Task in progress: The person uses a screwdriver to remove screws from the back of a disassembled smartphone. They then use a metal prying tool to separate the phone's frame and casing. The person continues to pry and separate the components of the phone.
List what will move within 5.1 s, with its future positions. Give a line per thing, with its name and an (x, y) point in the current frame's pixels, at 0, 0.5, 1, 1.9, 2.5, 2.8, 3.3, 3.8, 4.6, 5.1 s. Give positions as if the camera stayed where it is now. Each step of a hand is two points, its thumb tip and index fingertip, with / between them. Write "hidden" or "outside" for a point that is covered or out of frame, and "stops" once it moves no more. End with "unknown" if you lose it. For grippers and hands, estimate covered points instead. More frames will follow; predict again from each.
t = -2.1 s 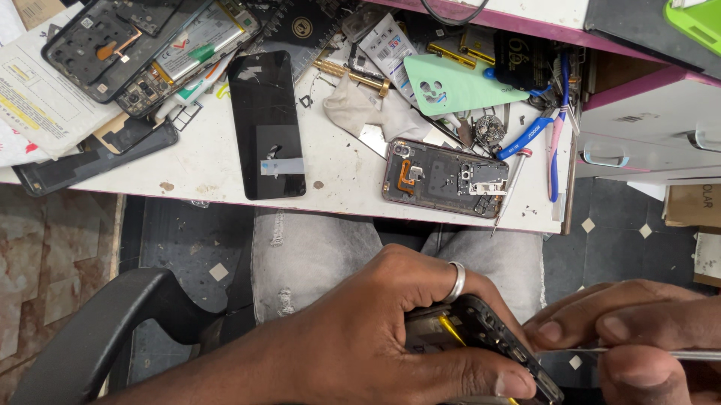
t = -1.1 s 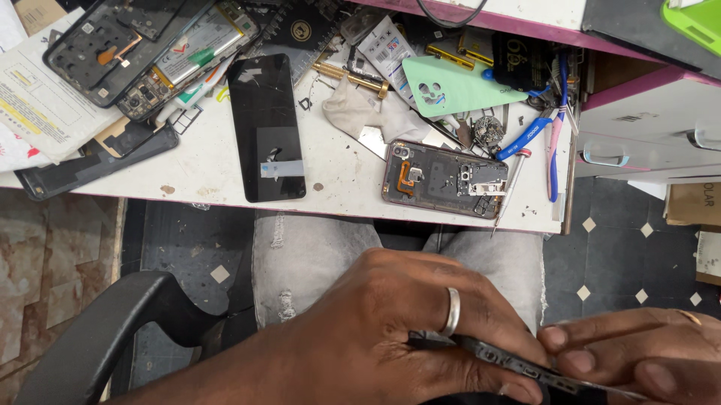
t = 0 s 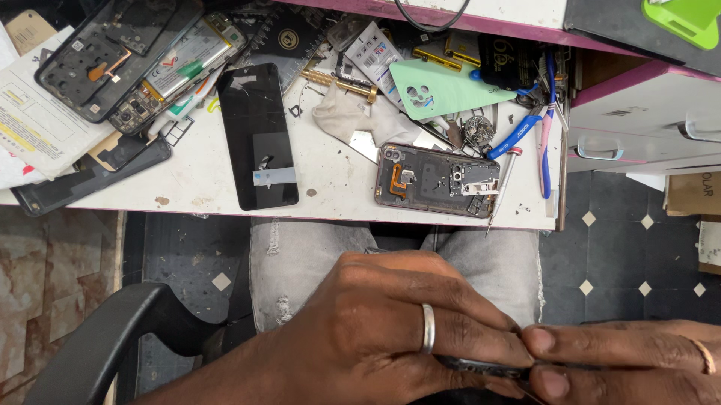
black smartphone without back cover: (490, 369) (496, 362) (489, 359) (472, 345) (469, 341) (471, 341) (476, 339) (474, 336) stops
thin metal prying tool: hidden (569, 402) (568, 398) (651, 379) (662, 379) (660, 380) (663, 359) (663, 359) (659, 358) (661, 350)
left hand: (490, 386)/(514, 369) (497, 390)/(516, 358) (496, 389)/(514, 357) (504, 382)/(509, 342) (499, 376)/(499, 338) (502, 376)/(501, 338) (510, 374)/(509, 342) (510, 371)/(506, 340) (507, 363)/(499, 343) (507, 368)/(505, 340)
right hand: (578, 398)/(548, 368) (591, 387)/(551, 362) (585, 382)/(543, 365) (590, 339)/(543, 333) (593, 330)/(545, 333) (602, 324)/(555, 326) (595, 322)/(543, 326) (594, 325)/(544, 324) (609, 315)/(577, 303) (593, 322)/(563, 297)

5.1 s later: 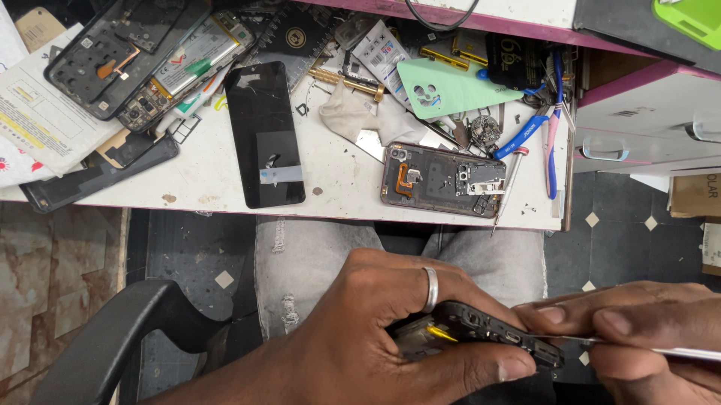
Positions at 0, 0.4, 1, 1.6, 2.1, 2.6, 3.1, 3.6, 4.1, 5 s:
black smartphone without back cover: (478, 332) (475, 331) (475, 338) (476, 345) (468, 354) (504, 351) (539, 348) (573, 345) (575, 334) (599, 343)
thin metal prying tool: (667, 351) (655, 333) (651, 317) (640, 307) (677, 294) (663, 326) (715, 337) outside outside outside
left hand: (516, 368)/(512, 340) (515, 367)/(509, 338) (515, 375)/(516, 346) (507, 387)/(513, 358) (481, 372)/(490, 350) (467, 349)/(470, 341) (498, 360)/(503, 339) (606, 377)/(592, 333) (597, 369)/(605, 339) (608, 374)/(628, 347)
right hand: (599, 322)/(568, 297) (617, 330)/(613, 298) (612, 334)/(604, 291) (595, 322)/(597, 294) (579, 324)/(589, 315) (589, 329)/(561, 319) (599, 355)/(562, 344) outside/(685, 305) (690, 400)/(681, 372) (605, 383)/(572, 369)

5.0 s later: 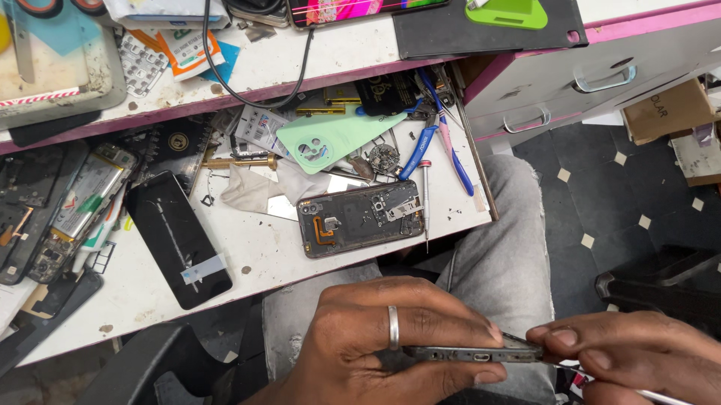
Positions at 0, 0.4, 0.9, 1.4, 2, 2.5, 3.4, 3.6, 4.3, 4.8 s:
thin metal prying tool: (642, 393) (647, 384) (642, 371) (634, 366) (634, 358) (637, 357) (625, 356) (624, 350) (622, 360) (614, 363)
left hand: (483, 381)/(488, 350) (486, 378)/(485, 342) (489, 379)/(487, 342) (491, 359)/(490, 320) (495, 359)/(498, 318) (502, 366)/(500, 320) (496, 358)/(491, 316) (498, 360)/(493, 317) (497, 354)/(492, 317) (492, 351)/(492, 317)
right hand: (587, 346)/(553, 342) (615, 353)/(567, 339) (605, 358)/(576, 337) (575, 346)/(560, 328) (578, 340)/(569, 324) (600, 342)/(581, 332) (570, 342)/(553, 324) (575, 342)/(558, 326) (561, 341)/(550, 326) (559, 343)/(545, 331)

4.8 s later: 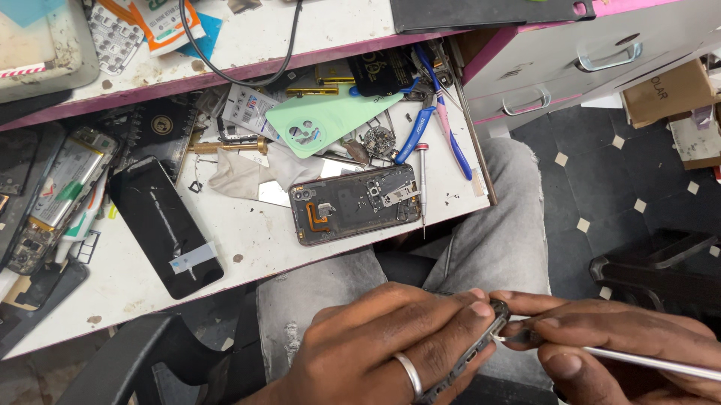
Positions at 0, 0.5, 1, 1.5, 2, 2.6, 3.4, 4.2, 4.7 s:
black smartphone without back cover: (460, 351) (463, 356) (461, 356) (455, 345) (457, 345) (454, 343) stops
thin metal prying tool: (620, 357) (642, 333) (645, 352) (644, 348) (644, 359) (643, 357) (651, 365) (651, 384) (648, 378)
left hand: (493, 347)/(494, 311) (498, 359)/(496, 319) (498, 354)/(500, 320) (499, 357)/(498, 322) (498, 354)/(498, 323) (498, 352)/(496, 324) (499, 356)/(498, 324) (496, 349)/(494, 321) (497, 353)/(499, 327)
right hand: (562, 336)/(548, 324) (601, 315)/(581, 306) (593, 333)/(570, 320) (596, 330)/(577, 329) (595, 339)/(578, 324) (593, 333)/(581, 321) (611, 336)/(588, 318) (572, 339)/(547, 338) (600, 338)/(588, 368)

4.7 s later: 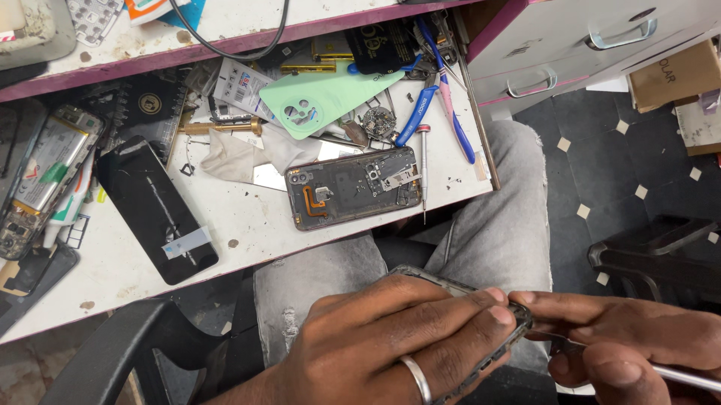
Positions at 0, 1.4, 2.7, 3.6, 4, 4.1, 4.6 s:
black smartphone without back cover: (460, 335) (455, 337) (448, 337) stops
thin metal prying tool: (653, 370) (651, 372) (659, 351) (643, 299) (638, 286) (647, 287) (658, 341)
right hand: (605, 330)/(590, 360) (570, 333)/(565, 344) (614, 326)/(577, 335) (592, 291)/(579, 312) (598, 283)/(576, 308) (600, 281)/(580, 314) (610, 321)/(568, 313)

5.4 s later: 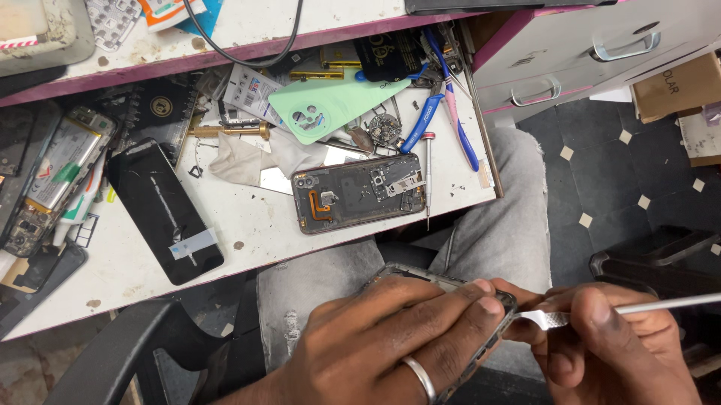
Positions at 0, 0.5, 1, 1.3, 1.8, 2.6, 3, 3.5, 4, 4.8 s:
black smartphone without back cover: (445, 332) (430, 340) (397, 355) (397, 359) (400, 358) (411, 360) (418, 385) (421, 382) (446, 370) (430, 359)
thin metal prying tool: (633, 308) (628, 357) (598, 346) (592, 355) (576, 363) (603, 350) (632, 305) (529, 388) (499, 393) (516, 360)
left hand: (494, 326)/(496, 303) (466, 352)/(461, 302) (434, 356)/(425, 318) (430, 368)/(426, 324) (432, 368)/(428, 321) (440, 372)/(436, 332) (454, 398)/(445, 353) (450, 402)/(441, 352) outside/(440, 354) (436, 399)/(448, 351)
right hand: (597, 298)/(553, 310) (581, 334)/(552, 300) (549, 321)/(529, 312) (539, 341)/(522, 328) (522, 341)/(510, 327) (553, 344)/(525, 334) (635, 309)/(608, 278) (537, 369)/(547, 354) (498, 382)/(500, 368) (516, 354)/(513, 329)

